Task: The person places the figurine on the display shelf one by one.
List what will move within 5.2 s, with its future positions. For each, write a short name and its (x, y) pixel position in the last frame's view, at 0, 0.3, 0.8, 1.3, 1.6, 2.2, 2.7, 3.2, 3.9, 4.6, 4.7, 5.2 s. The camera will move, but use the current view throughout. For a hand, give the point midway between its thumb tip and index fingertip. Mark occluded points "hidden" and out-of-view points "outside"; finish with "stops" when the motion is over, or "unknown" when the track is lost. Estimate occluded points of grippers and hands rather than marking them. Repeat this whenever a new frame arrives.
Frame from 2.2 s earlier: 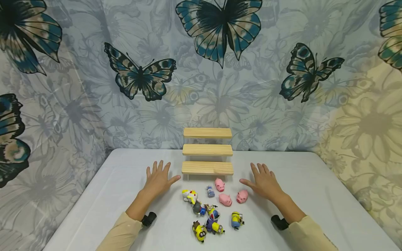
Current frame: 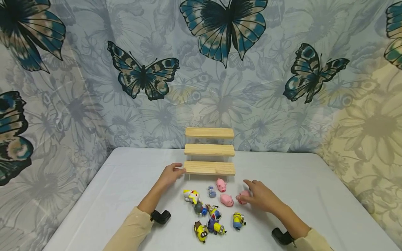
pink pig figurine: (242, 197) (244, 196) (244, 195) (244, 196) (245, 196) (244, 193) (240, 182) (231, 173) (208, 164) (192, 164) stops
right hand: (246, 191) (249, 196) (249, 200) (248, 199) (248, 198) (248, 195) (244, 184) (234, 175) (211, 165) (196, 167) (196, 167) (211, 169)

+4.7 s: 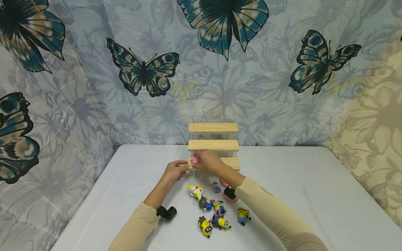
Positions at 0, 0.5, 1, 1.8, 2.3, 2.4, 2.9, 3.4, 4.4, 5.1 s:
minion figurine in blue overalls: (244, 216) (244, 216) (244, 216) (244, 216) (241, 217) (241, 217) (239, 218) (239, 214) (237, 188) (233, 172)
right hand: (199, 163) (214, 165) (229, 180) (244, 208) (246, 215) (246, 216) (246, 219) (245, 214) (242, 188) (239, 173)

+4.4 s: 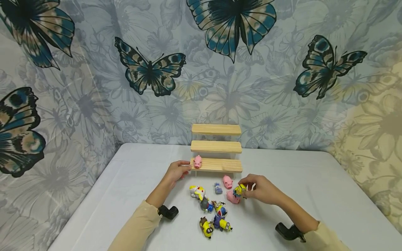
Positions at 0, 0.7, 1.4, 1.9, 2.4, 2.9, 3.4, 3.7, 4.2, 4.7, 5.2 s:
minion figurine in blue overalls: (239, 190) (236, 174) (228, 164) (224, 160) (218, 159) (213, 158) stops
right hand: (246, 190) (242, 175) (234, 166) (229, 162) (224, 160) (217, 160) (215, 159) (215, 159) (215, 158) (215, 159) (219, 155)

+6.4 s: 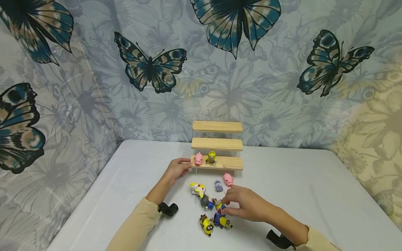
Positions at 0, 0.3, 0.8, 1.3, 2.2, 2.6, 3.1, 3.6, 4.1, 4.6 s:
minion figurine with purple cape: (222, 221) (222, 221) (222, 220) (222, 219) (224, 198) (228, 180) (228, 168) (227, 162) (226, 158) (224, 158)
right hand: (228, 211) (232, 223) (232, 229) (231, 223) (231, 196) (233, 180) (234, 167) (233, 161) (232, 156) (230, 156)

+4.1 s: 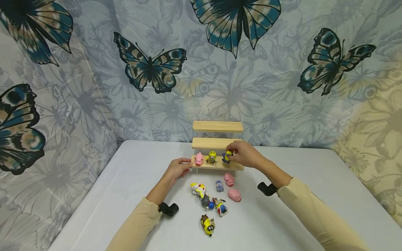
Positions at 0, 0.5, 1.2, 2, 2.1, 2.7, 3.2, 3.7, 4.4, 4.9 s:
right hand: (233, 156) (230, 156) (230, 158) (235, 153) (235, 152) (224, 165) (212, 189) (210, 198) (205, 198) (204, 198)

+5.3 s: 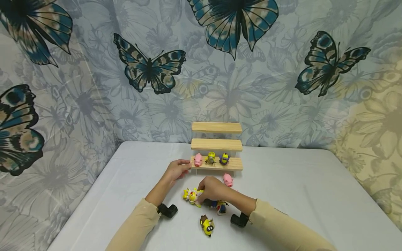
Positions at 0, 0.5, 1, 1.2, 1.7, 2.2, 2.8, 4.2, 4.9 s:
yellow figurine with white bunny hat: (192, 196) (192, 195) (194, 191) (194, 190) (193, 191) (196, 185) (196, 184) (221, 167) (237, 154)
right hand: (203, 199) (204, 195) (204, 193) (202, 195) (202, 194) (203, 186) (206, 183) (232, 163) (249, 150)

